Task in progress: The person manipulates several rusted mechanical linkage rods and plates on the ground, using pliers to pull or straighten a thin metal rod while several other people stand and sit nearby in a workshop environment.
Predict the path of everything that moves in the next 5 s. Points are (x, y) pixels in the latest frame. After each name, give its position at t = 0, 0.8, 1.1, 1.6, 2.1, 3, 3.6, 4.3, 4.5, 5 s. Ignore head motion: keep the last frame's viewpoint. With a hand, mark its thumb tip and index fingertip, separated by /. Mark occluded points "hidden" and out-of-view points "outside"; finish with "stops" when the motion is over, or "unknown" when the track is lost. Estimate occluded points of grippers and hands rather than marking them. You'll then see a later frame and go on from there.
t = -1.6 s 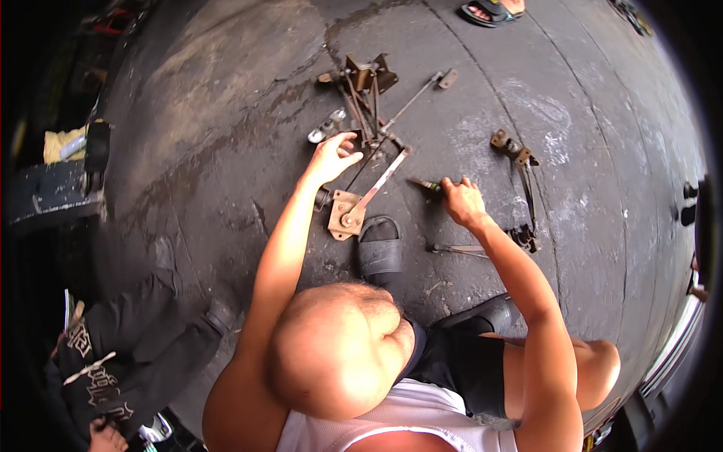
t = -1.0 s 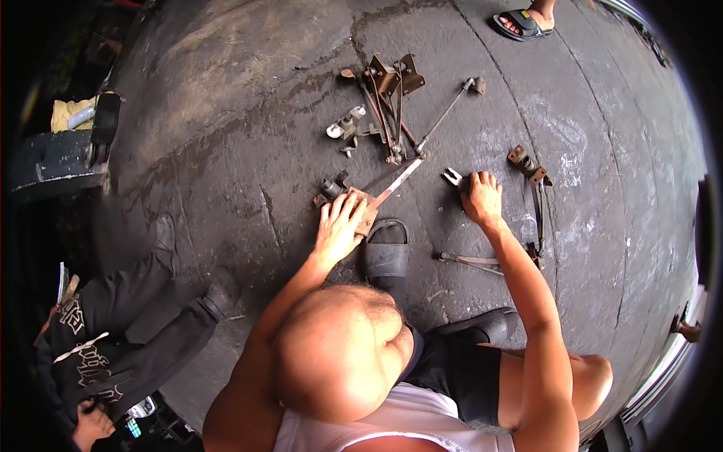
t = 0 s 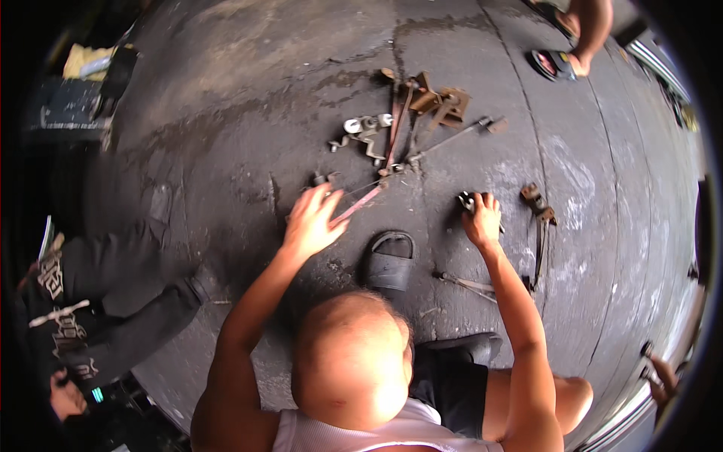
red linkage arm with square plate: (345, 215) (322, 217) stops
small bent metal bracket: (359, 141) (359, 141) (349, 138) (316, 138) stops
metal mount with two white discs: (368, 123) (368, 123) (368, 123) (368, 123) (370, 126) (503, 165) (515, 174) stops
folded dark linkage with rusty bracket: (543, 217) (543, 217) (543, 217) (543, 217) (543, 217) (583, 273) (557, 313) (568, 288) (561, 263) (566, 262)
two-rod linkage with round pivot: (479, 287) (479, 287) (479, 287) (479, 287) (479, 287) (479, 287) (479, 287) (501, 291) (493, 273) (372, 121)
rusty flat linkage arm with wide plate: (423, 102) (441, 112) (460, 113) stops
left hand: (346, 220)/(339, 190) (388, 157)/(380, 153) (380, 139)/(368, 143) (339, 141)/(325, 132) (353, 136)/(360, 115) (492, 173)/(497, 158) (467, 292)/(490, 284) (468, 279)/(477, 275) (455, 269)/(456, 264) (348, 168)/(351, 160)
right hand: (464, 214)/(473, 195) (471, 228)/(479, 201) (472, 228)/(479, 200) (469, 231)/(475, 201) (477, 241)/(487, 218) (558, 287)/(551, 290) (521, 329)/(525, 330) (538, 303)/(535, 305) (536, 285)/(536, 287) (544, 281)/(556, 272)

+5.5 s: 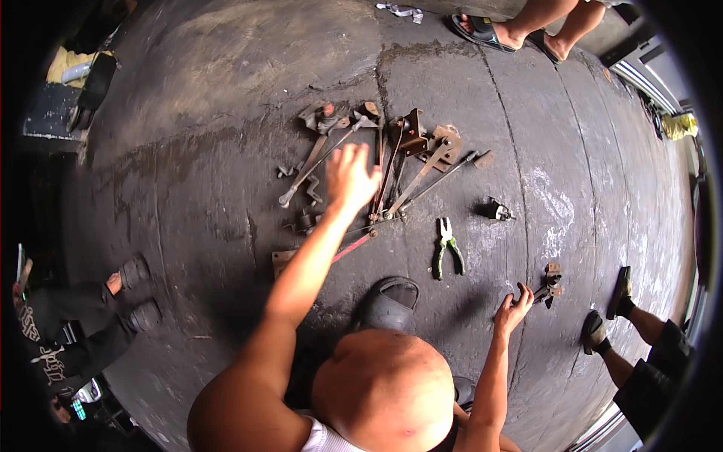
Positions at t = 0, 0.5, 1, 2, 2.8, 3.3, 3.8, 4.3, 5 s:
thin jointed linkage with black bracket: (304, 223) (304, 223) (304, 223) (296, 236) (509, 266) (548, 247) (544, 355) (535, 343) (545, 343)
reddish linkage arm with rusty angled plate: (409, 133) (430, 140) (453, 157) (432, 139) stops
left hand: (370, 168)/(357, 147) (414, 187)/(405, 167) (438, 207)/(427, 178) (369, 213)/(354, 211) (506, 273)/(487, 252) (519, 331)/(526, 320) (484, 329)/(489, 321) (457, 364)/(471, 353) (562, 261)/(573, 242)
right hand: (512, 295)/(520, 282) (496, 291)/(503, 278) (483, 278)/(485, 263) (454, 249)/(455, 236) (558, 281)/(507, 240) (514, 325)/(507, 324) (512, 359)/(499, 361) (501, 359)/(498, 363) (535, 338)/(538, 338)

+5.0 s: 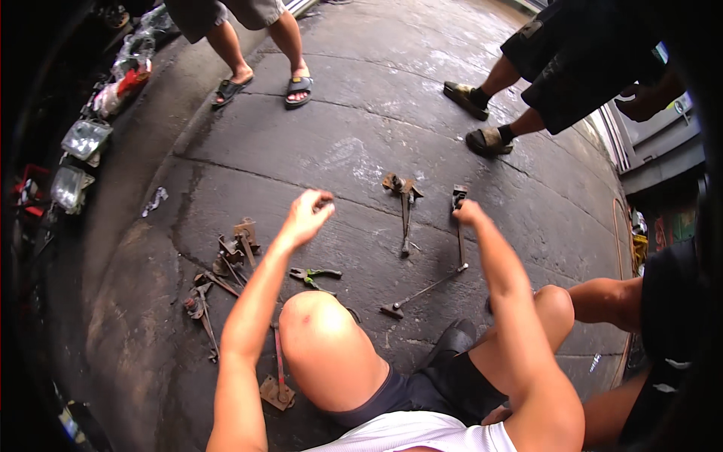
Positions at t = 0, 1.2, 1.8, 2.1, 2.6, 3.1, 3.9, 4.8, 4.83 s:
left hand: (327, 198)/(322, 179) (441, 280)/(456, 234) (450, 301)/(467, 258) (453, 304)/(470, 261) (455, 306)/(472, 263) (459, 318)/(477, 277) (461, 317)/(478, 274) stops
right hand: (450, 213)/(455, 208) (455, 239)/(451, 232) (446, 243)/(443, 235) (449, 245)/(445, 237) (445, 245)/(441, 237) (446, 246)/(442, 238) (443, 256)/(439, 249) (440, 251)/(434, 244) (439, 249)/(433, 242)

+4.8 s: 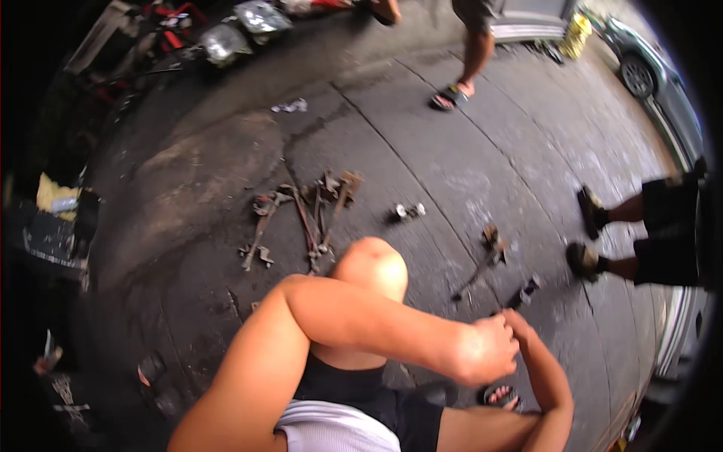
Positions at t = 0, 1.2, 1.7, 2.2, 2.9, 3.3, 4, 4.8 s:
left hand: (471, 379)/(507, 361) (472, 373)/(501, 353) (468, 373)/(497, 351) (456, 371)/(492, 352) (476, 342)/(527, 338) (441, 339)/(482, 318) (441, 330)/(418, 311) (441, 384)/(472, 364)
right hand: (487, 319)/(487, 310) (486, 315)/(486, 308) (486, 315)/(486, 305) (481, 309)/(481, 300) (529, 330)/(545, 311) (469, 330)/(497, 290) (459, 364)/(464, 335) (473, 387)/(479, 360)

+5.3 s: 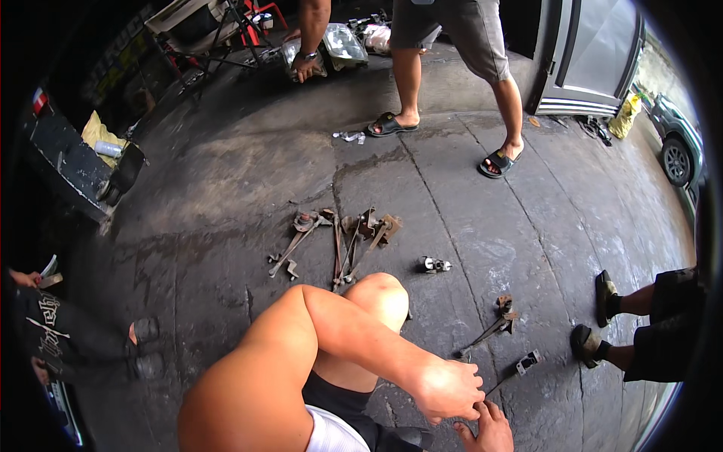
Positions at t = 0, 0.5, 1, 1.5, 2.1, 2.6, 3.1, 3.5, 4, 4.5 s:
left hand: (431, 423)/(462, 412) (429, 429)/(458, 418) (430, 429)/(461, 419) (432, 430)/(463, 418) (437, 404)/(473, 400) (451, 417)/(478, 414) stops
right hand: (459, 426)/(476, 398) (461, 426)/(475, 403) (464, 422)/(476, 400) (463, 425)/(474, 403) (470, 400)/(480, 382) (470, 420)/(482, 395) (475, 423)/(486, 397) stops

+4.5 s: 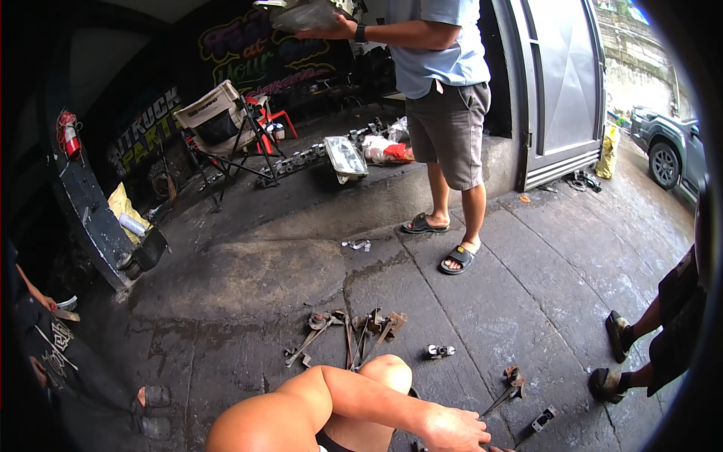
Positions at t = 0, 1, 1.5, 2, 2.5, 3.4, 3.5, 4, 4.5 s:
left hand: outside outside/(466, 448) outside outside/(471, 448) outside outside outside outside outside/(481, 447)
right hand: outside/(495, 449) outside/(496, 447) outside/(496, 446) outside/(493, 445) outside/(492, 446) outside/(493, 445) outside/(492, 444) outside/(492, 447) outside/(488, 430)

